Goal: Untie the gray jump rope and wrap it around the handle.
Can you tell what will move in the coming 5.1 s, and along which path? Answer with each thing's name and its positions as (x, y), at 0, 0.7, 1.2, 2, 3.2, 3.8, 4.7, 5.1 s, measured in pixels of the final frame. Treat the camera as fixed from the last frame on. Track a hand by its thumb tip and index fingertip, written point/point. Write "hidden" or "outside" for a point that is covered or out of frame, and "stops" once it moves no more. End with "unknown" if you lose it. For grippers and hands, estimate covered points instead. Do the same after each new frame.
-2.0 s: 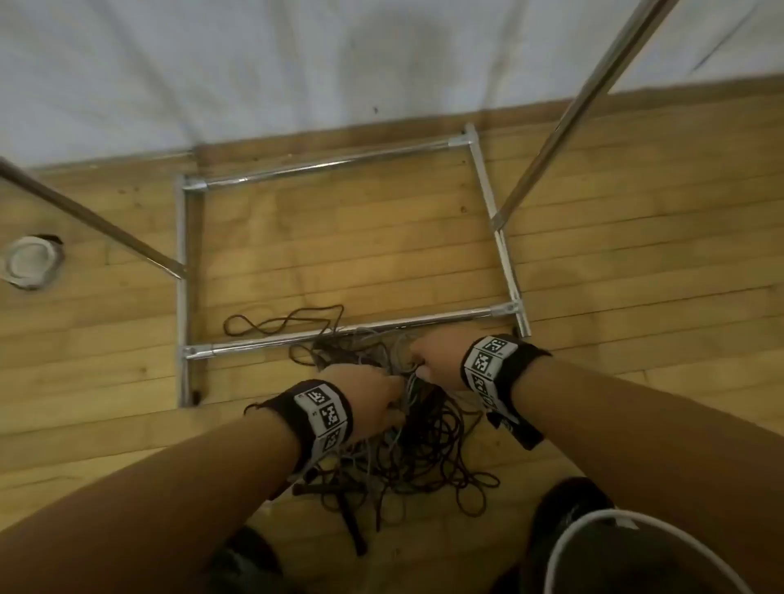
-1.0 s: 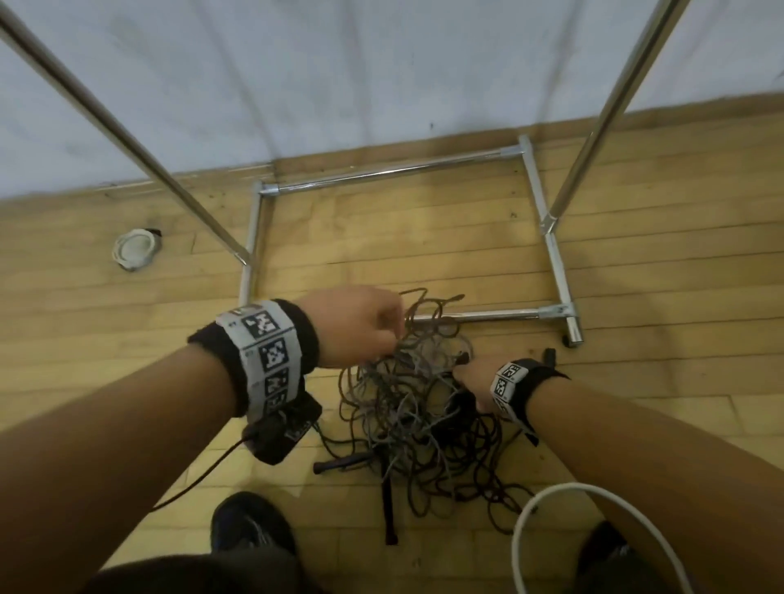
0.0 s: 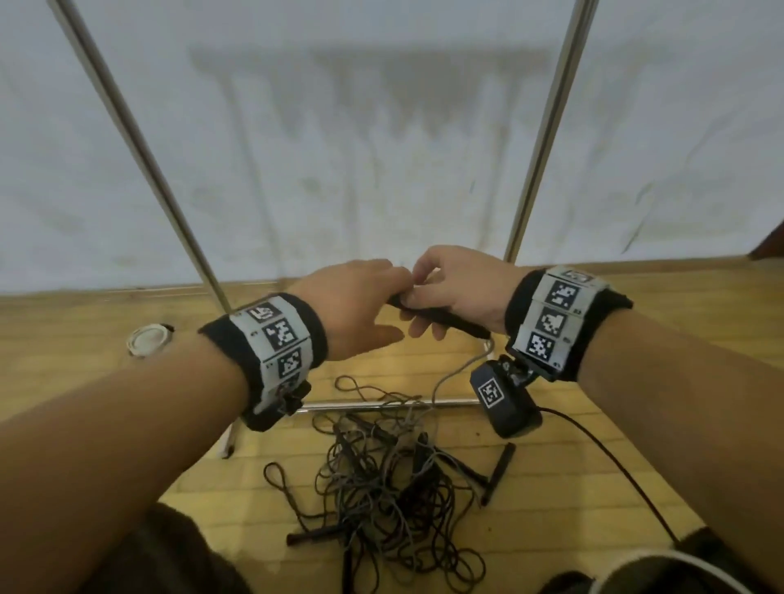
gray jump rope with black handles: (435, 316) (238, 154) (356, 272) (348, 305) (349, 316) (340, 296) (293, 276) (343, 272)
left hand: (404, 330)/(411, 295) (241, 146)/(255, 159) (375, 304)/(370, 287) (379, 226)/(378, 273) (384, 271)/(385, 290) (380, 234)/(376, 264) (310, 230)/(324, 221) (365, 238)/(360, 262)
right hand: (403, 297)/(412, 285) (441, 337)/(443, 355) (394, 296)/(399, 311) (377, 292)/(361, 280) (395, 273)/(396, 292) (411, 277)/(400, 293) (412, 268)/(414, 295) (402, 257)/(417, 286)

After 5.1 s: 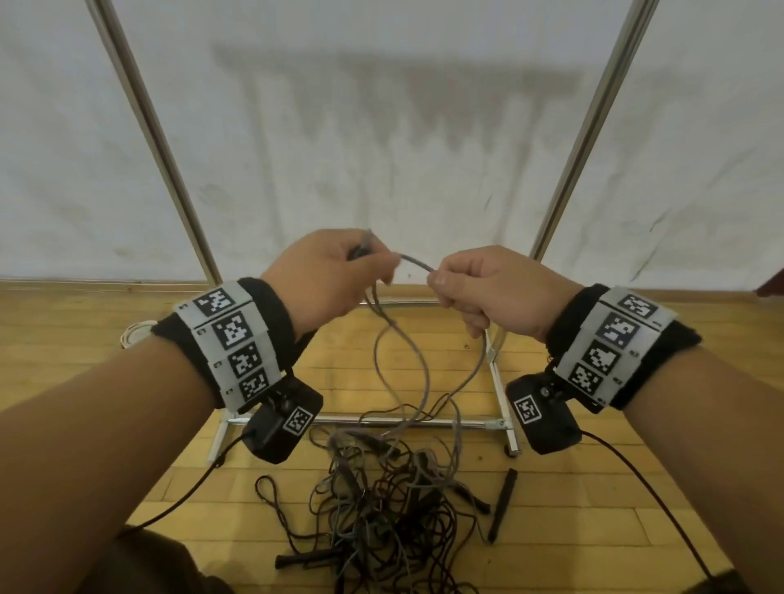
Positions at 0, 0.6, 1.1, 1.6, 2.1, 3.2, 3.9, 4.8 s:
gray jump rope with black handles: (368, 288) (339, 315) (378, 280) (322, 254) (303, 302) (287, 285) (331, 279) (370, 309)
left hand: (395, 254)/(387, 278) (330, 263)/(346, 244) (399, 244)/(378, 273) (293, 198)/(290, 230) (345, 255)/(349, 243) (277, 238)/(284, 244) (349, 232)/(346, 252) (422, 297)/(422, 306)
right hand: (431, 276)/(443, 307) (472, 309)/(477, 338) (434, 281)/(440, 310) (515, 335)/(521, 350) (473, 302)/(480, 322) (520, 326)/(520, 343) (448, 285)/(453, 310) (435, 269)/(451, 303)

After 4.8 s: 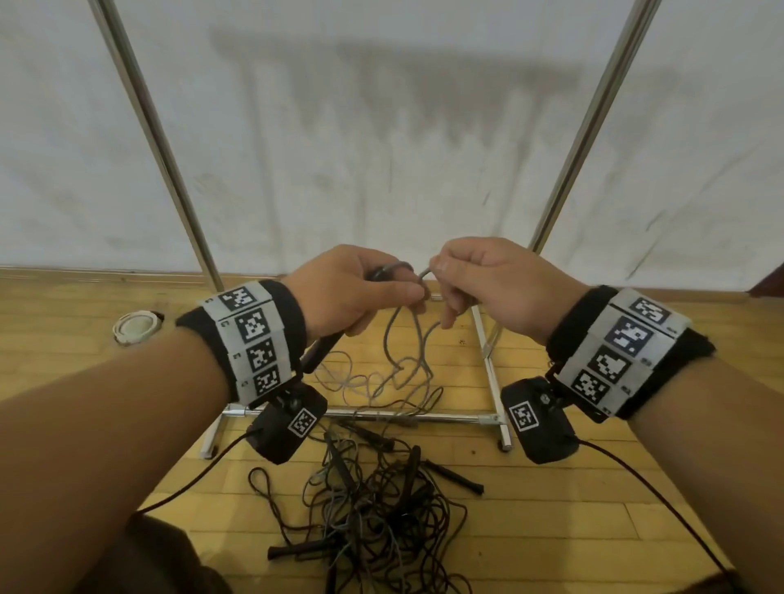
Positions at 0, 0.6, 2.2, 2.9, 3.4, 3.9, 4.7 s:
gray jump rope with black handles: (368, 300) (276, 248) (343, 290) (276, 243) (223, 235) (374, 321) (387, 256)
left hand: (420, 289)/(420, 298) (273, 181)/(281, 197) (386, 219)/(372, 252) (283, 149)/(291, 166) (205, 165)/(193, 163) (440, 270)/(438, 282) (357, 180)/(373, 186)
right hand: (434, 260)/(449, 295) (495, 311)/(501, 340) (405, 249)/(403, 293) (430, 289)/(449, 317) (574, 330)/(589, 350) (409, 331)/(396, 312) (411, 255)/(397, 295)

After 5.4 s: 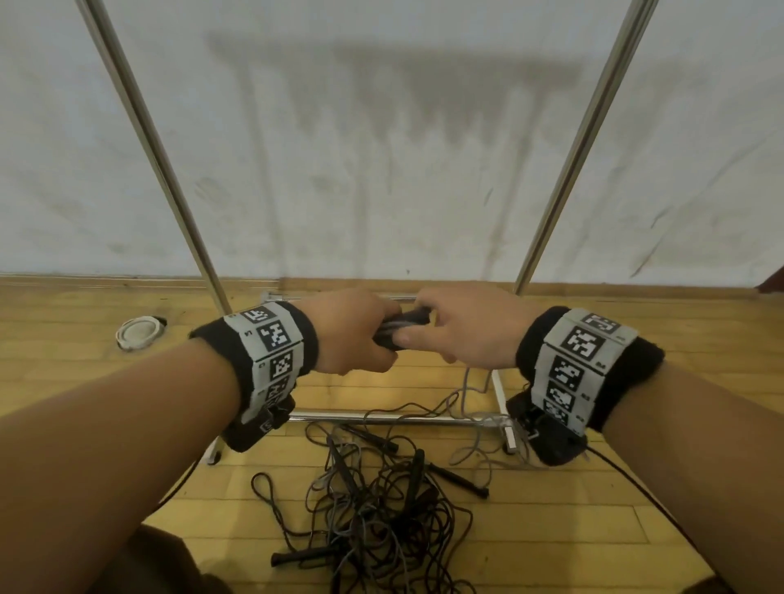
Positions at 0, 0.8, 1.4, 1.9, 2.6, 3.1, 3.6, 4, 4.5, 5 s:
gray jump rope with black handles: (398, 326) (391, 300) (435, 318) (394, 303) (446, 283) (435, 344) (439, 335) (421, 253) (402, 266) (384, 224)
left hand: (394, 356)/(397, 346) (377, 318)/(375, 304) (422, 331)/(426, 323) (363, 314)/(370, 305) (432, 301)/(426, 298) (404, 337)/(421, 333) (428, 328)/(424, 309) (432, 255)/(445, 298) (418, 274)/(433, 304) (406, 231)/(404, 255)
right hand: (395, 329)/(420, 333) (427, 324)/(423, 334) (438, 277)/(439, 302) (411, 345)/(425, 362) (450, 286)/(452, 321) (430, 336)/(449, 347) (436, 306)/(437, 345) (443, 251)/(439, 295) (408, 283)/(423, 321) (437, 277)/(467, 310)

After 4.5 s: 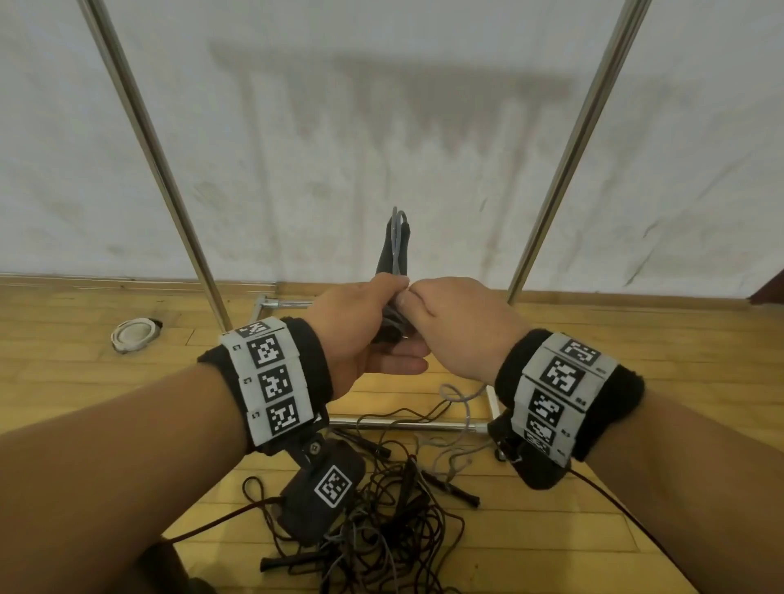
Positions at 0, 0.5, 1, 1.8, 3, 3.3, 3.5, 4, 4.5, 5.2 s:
gray jump rope with black handles: (393, 272) (375, 230) (438, 394) (405, 272) (379, 261) (376, 260) (379, 237) (418, 408) (381, 256) (376, 267)
left hand: (409, 279)/(423, 309) (396, 238)/(394, 261) (396, 430)/(418, 389) (409, 270)/(400, 299) (391, 293)/(385, 283) (374, 246)/(375, 276) (377, 240)/(380, 256) (398, 426)/(408, 398) (404, 262)/(392, 275) (384, 268)/(378, 281)
right hand: (398, 288)/(412, 325) (426, 283)/(455, 315) (443, 350)/(462, 354) (418, 321)/(427, 349) (420, 311)/(422, 333) (424, 310)/(422, 330) (435, 302)/(425, 319) (429, 333)/(424, 343) (437, 330)/(431, 346) (491, 366)/(468, 327)

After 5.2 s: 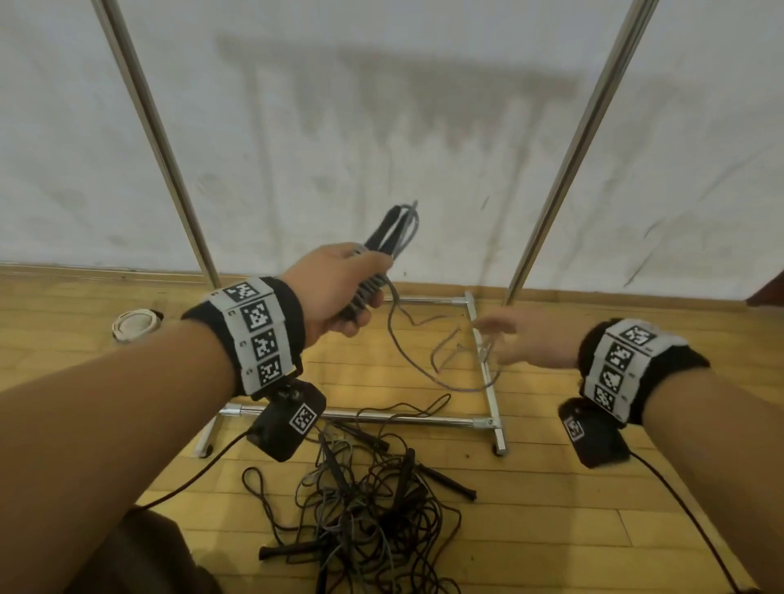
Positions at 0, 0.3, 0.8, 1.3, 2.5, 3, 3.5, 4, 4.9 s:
gray jump rope with black handles: (380, 260) (413, 287) (409, 279) (439, 407) (306, 185) (367, 260) (405, 276) (446, 361) (413, 286)
left hand: (387, 261)/(382, 273) (425, 291)/(418, 305) (417, 281)/(414, 286) (423, 425)/(417, 409) (306, 163)/(327, 191) (372, 245)/(373, 266) (411, 261)/(407, 283) (453, 382)/(438, 367) (430, 290)/(423, 293)
right hand: (490, 359)/(469, 322) (441, 342)/(408, 294) (412, 320)/(404, 337) (438, 354)/(439, 365) (426, 394)/(421, 405) (403, 399)/(407, 318) (398, 314)/(389, 323) (448, 343)/(458, 357) (435, 317)/(437, 342)

